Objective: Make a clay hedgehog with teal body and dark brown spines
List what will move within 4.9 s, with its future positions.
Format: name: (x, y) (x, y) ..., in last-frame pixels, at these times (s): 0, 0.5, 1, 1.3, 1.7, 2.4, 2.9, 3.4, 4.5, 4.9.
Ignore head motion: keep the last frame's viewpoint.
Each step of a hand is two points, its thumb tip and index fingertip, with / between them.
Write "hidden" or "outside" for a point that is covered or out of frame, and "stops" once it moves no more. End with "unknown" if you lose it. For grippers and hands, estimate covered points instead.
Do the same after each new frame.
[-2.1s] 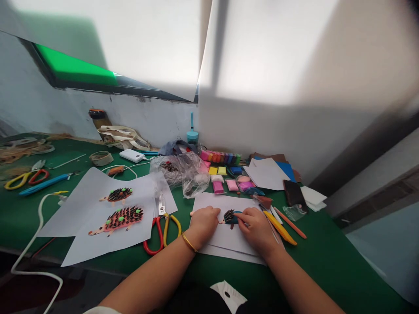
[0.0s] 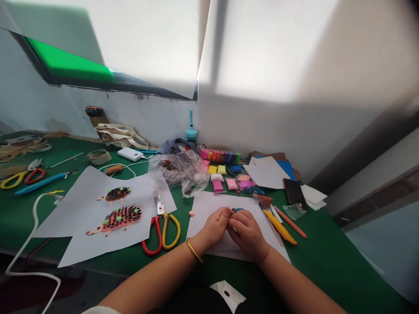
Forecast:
dark sunflower seed: hidden (248, 209) (249, 205) (245, 207) (239, 212) (235, 218) stops
left hand: (228, 206)/(235, 216) (224, 232)/(218, 218) (217, 211)/(215, 202) (212, 210)/(210, 206) stops
right hand: (230, 225)/(225, 225) (254, 201)/(255, 207) (250, 205)/(248, 205) (243, 209)/(243, 202) (241, 213)/(238, 212) (238, 217)/(238, 221) (236, 216)/(235, 218) stops

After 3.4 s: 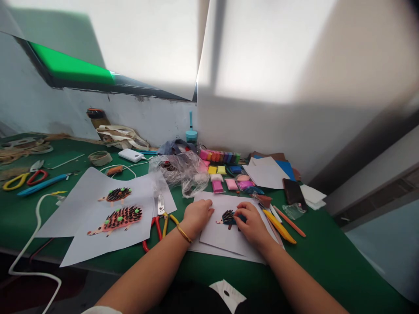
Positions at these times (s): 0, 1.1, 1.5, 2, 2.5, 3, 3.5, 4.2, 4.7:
dark sunflower seed: hidden hidden hidden hidden hidden (238, 211) (237, 216) (233, 218) (233, 218)
left hand: (213, 210)/(211, 207) (213, 209)/(211, 207) (213, 210)/(211, 207) (213, 205)/(212, 203) (233, 203)/(237, 207) (233, 203)/(236, 212) (219, 206)/(221, 206) (216, 211)/(215, 213) (216, 211)/(216, 213)
right hand: (236, 216)/(234, 218) (236, 216)/(233, 217) (237, 215)/(234, 216) (241, 213)/(237, 211) (230, 227)/(227, 224) (242, 213)/(241, 218) (241, 215)/(241, 219) (237, 218)/(235, 221) (235, 219)/(234, 221)

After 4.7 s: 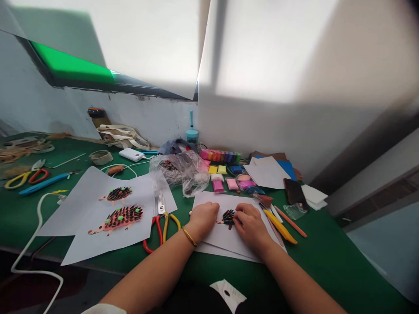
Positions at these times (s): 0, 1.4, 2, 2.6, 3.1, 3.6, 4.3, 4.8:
dark sunflower seed: hidden hidden hidden hidden (238, 213) (236, 213) (232, 219) (233, 219)
left hand: (217, 210)/(217, 212) (217, 210)/(217, 211) (223, 198)/(240, 215) (228, 203)/(232, 226) (231, 201)/(237, 219) unknown
right hand: (236, 219)/(234, 220) (237, 217)/(235, 219) (230, 223)/(226, 219) (228, 228)/(223, 226) (242, 216)/(239, 217) (240, 216)/(237, 214) (237, 222)/(235, 224) (239, 222)/(233, 210)

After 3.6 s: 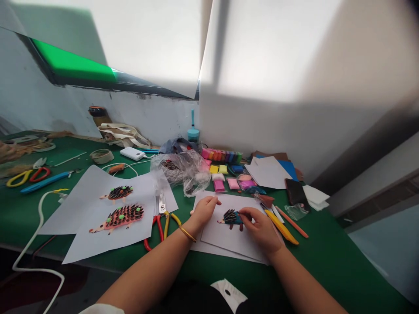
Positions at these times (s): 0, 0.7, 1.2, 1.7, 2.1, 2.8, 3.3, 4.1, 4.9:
right hand: (241, 215)/(238, 213) (239, 222)/(236, 224) (240, 222)/(234, 210) (238, 222)/(230, 207) (236, 221)/(231, 211) (238, 220)/(235, 222) stops

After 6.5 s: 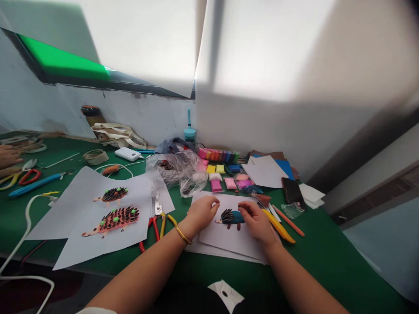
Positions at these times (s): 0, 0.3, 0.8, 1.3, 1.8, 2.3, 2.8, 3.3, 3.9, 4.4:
dark sunflower seed: hidden hidden hidden hidden hidden hidden (219, 213) (237, 208) (236, 209) (235, 211)
left hand: (218, 204)/(220, 204) (214, 215)/(215, 213) (210, 213)/(217, 210) (211, 213)/(217, 210) (211, 213)/(217, 211) (212, 211)/(217, 210) (214, 194)/(230, 204) (213, 196)/(228, 206) (205, 190)/(215, 200) (206, 190)/(215, 200)
right hand: (240, 208)/(239, 206) (240, 205)/(238, 204) (238, 207)/(235, 210) (237, 208)/(233, 210) (237, 209)/(232, 212) (236, 208)/(232, 211) (225, 219)/(219, 213) (239, 208)/(236, 210) stops

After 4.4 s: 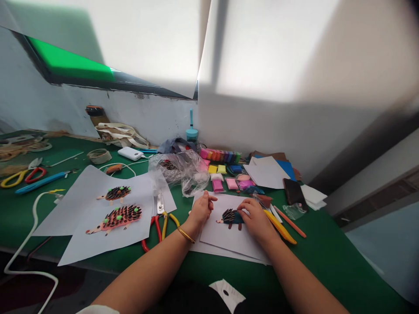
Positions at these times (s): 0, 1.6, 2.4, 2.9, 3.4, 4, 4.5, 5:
dark sunflower seed: hidden hidden hidden hidden hidden (226, 207) (241, 211) (237, 212)
left hand: (208, 190)/(217, 200) (209, 191)/(217, 200) (210, 191)/(218, 201) (210, 191)/(218, 201) (204, 189)/(225, 198) (218, 197)/(226, 206) (217, 201)/(220, 207) (217, 201)/(220, 206)
right hand: (241, 210)/(238, 211) (240, 211)/(231, 208) (239, 210)/(233, 208) (239, 210)/(235, 212) (235, 211)/(229, 208) (231, 207)/(229, 211) (244, 212)/(242, 215) (240, 212)/(237, 215)

